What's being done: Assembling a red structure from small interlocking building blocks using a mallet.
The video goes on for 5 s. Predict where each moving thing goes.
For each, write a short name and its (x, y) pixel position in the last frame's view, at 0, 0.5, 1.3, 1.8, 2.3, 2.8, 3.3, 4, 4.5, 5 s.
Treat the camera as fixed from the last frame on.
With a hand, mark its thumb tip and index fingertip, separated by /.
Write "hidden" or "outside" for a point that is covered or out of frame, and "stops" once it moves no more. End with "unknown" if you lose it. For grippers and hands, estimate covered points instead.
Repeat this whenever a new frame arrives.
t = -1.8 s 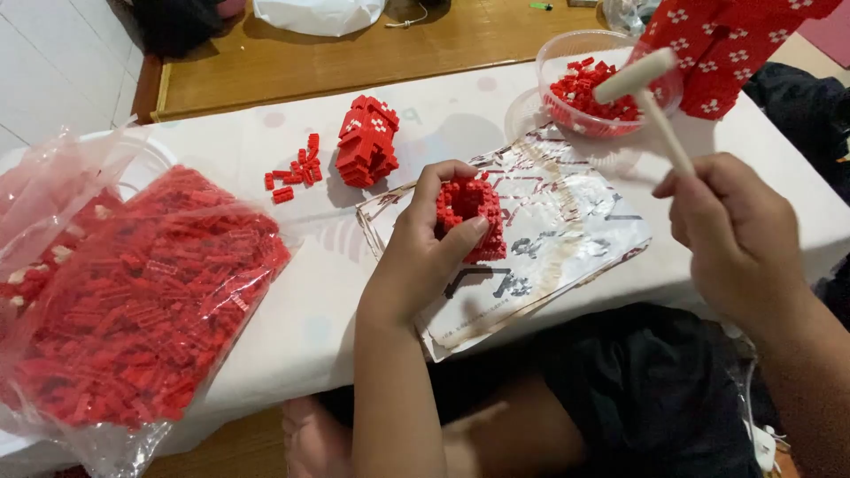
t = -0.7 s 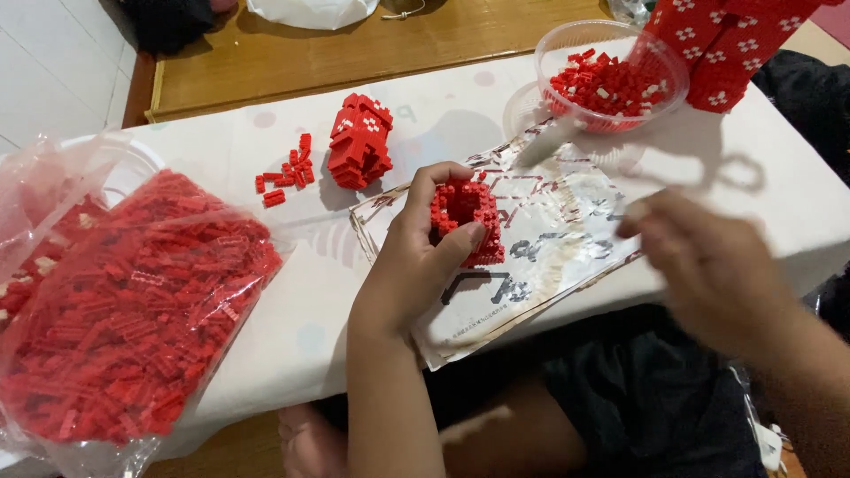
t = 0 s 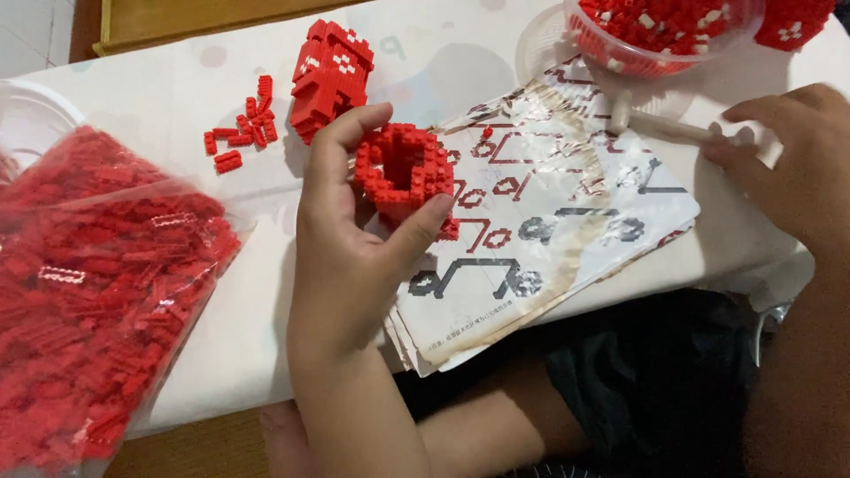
small wooden mallet: (657, 126) (616, 116) stops
hollow red block structure: (405, 175) (414, 173) (416, 169) (373, 234) (326, 261) (348, 254) (427, 196) (422, 181) stops
narrow red brick: (227, 158) (227, 158) (227, 158) (227, 158) (228, 138) (229, 115) hidden hidden hidden hidden
left hand: (450, 200)/(389, 116) (441, 206)/(403, 119) (467, 195)/(394, 114) (399, 269)/(379, 190) (337, 300)/(345, 226) (363, 289)/(357, 205) (451, 232)/(430, 152) (461, 233)/(444, 190) (453, 225)/(439, 188) (454, 231)/(439, 190)
right hand: (716, 139)/(735, 113) (466, 70)/(475, 72) (474, 74)/(488, 81) (284, 117)/(317, 107) (234, 150)/(245, 142) (240, 142)/(203, 108) (484, 173)/(473, 163) (446, 205)/(444, 199) (459, 205)/(441, 196) (472, 204)/(443, 199)

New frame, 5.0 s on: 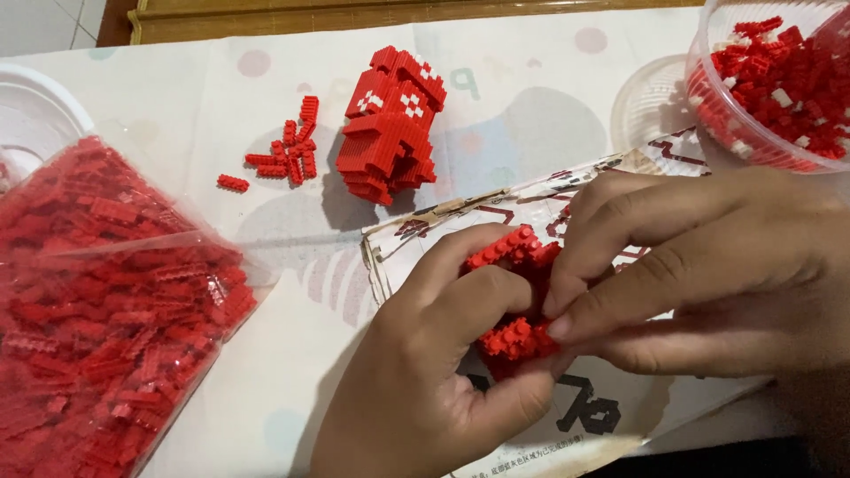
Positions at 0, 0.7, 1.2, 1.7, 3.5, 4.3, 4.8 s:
hollow red block structure: (515, 300) (512, 297) (514, 296) (523, 298) (500, 258) (505, 269) (503, 266)
left hand: (546, 368)/(534, 311) (552, 353)/(533, 306) (549, 350)/(535, 307) (563, 349)/(544, 313) (539, 301)/(501, 268) (541, 310)/(527, 294) (536, 303)/(537, 272)
right hand: (587, 353)/(546, 337) (555, 343)/(551, 338) (558, 333)/(541, 344) (608, 318)/(554, 338) (760, 139)/(749, 157) (599, 125)/(575, 139) (605, 133)/(577, 130)

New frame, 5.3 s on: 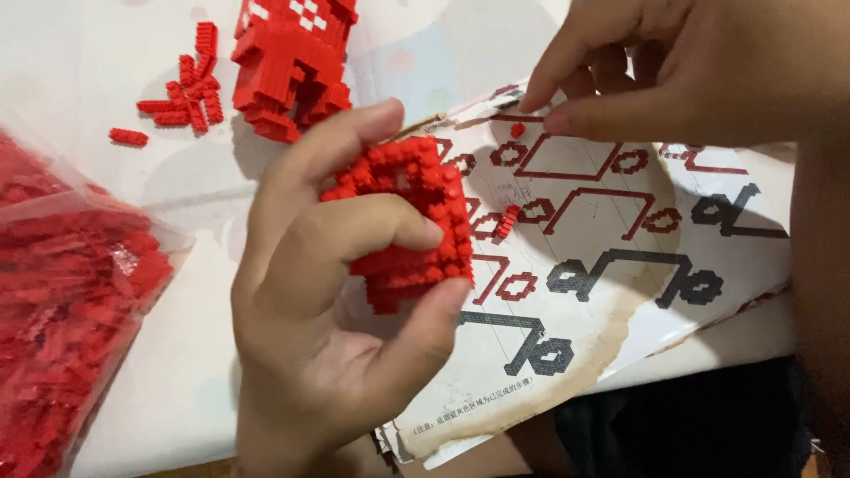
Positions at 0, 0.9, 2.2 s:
hollow red block structure: (405, 219) (420, 232) (431, 216)
left hand: (452, 274)/(425, 231) (466, 286)/(423, 261) (467, 273)/(420, 218)
right hand: (553, 121)/(532, 104) (553, 139)/(516, 126) (528, 146)/(514, 132)

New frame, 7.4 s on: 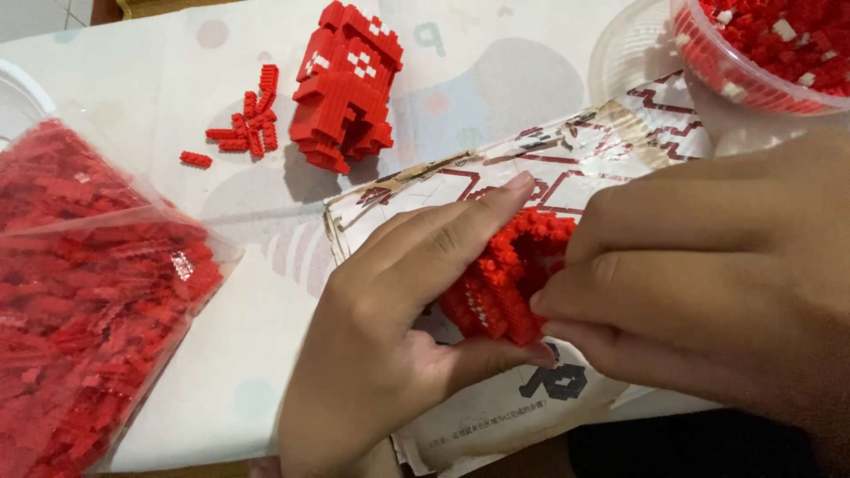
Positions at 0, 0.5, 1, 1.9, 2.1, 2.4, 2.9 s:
hollow red block structure: (511, 276) (521, 280) (510, 282) (503, 283) (502, 282) (465, 240) (437, 235)
left hand: (552, 366)/(517, 190) (558, 363)/(527, 200) (560, 372)/(525, 197) (563, 375)/(529, 200) (559, 373)/(528, 202) (525, 326)/(428, 175) (505, 295)/(413, 207)

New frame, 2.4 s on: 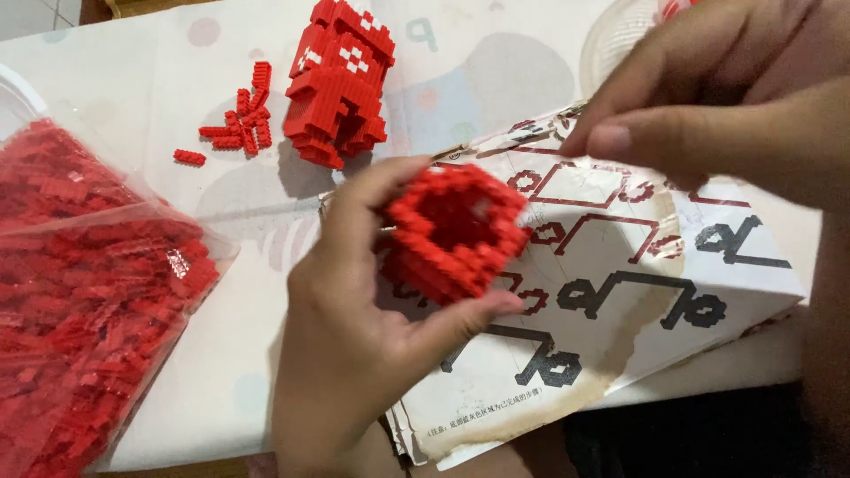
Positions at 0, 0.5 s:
hollow red block structure: (456, 230) (428, 225)
left hand: (516, 313)/(418, 166) (495, 283)/(403, 198)
right hand: (584, 145)/(576, 136) (532, 238)/(512, 233)

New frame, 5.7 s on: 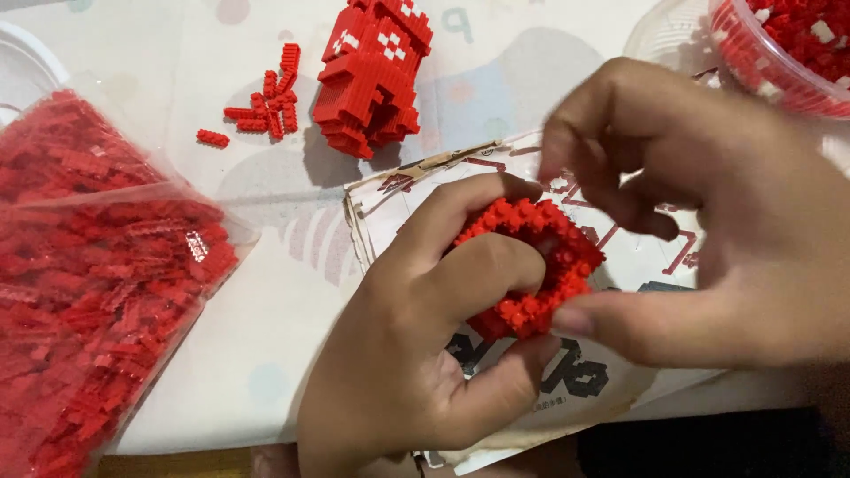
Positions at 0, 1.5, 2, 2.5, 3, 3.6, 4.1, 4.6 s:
hollow red block structure: (529, 266) (465, 235) (378, 198) (415, 266) (441, 325) (444, 311) (473, 306) (483, 317)
left hand: (546, 342)/(539, 279) (482, 306)/(453, 259) (371, 222)/(305, 155) (403, 330)/(349, 163) (438, 417)/(369, 210) (471, 400)/(361, 217) (538, 408)/(403, 235) (559, 420)/(421, 274)

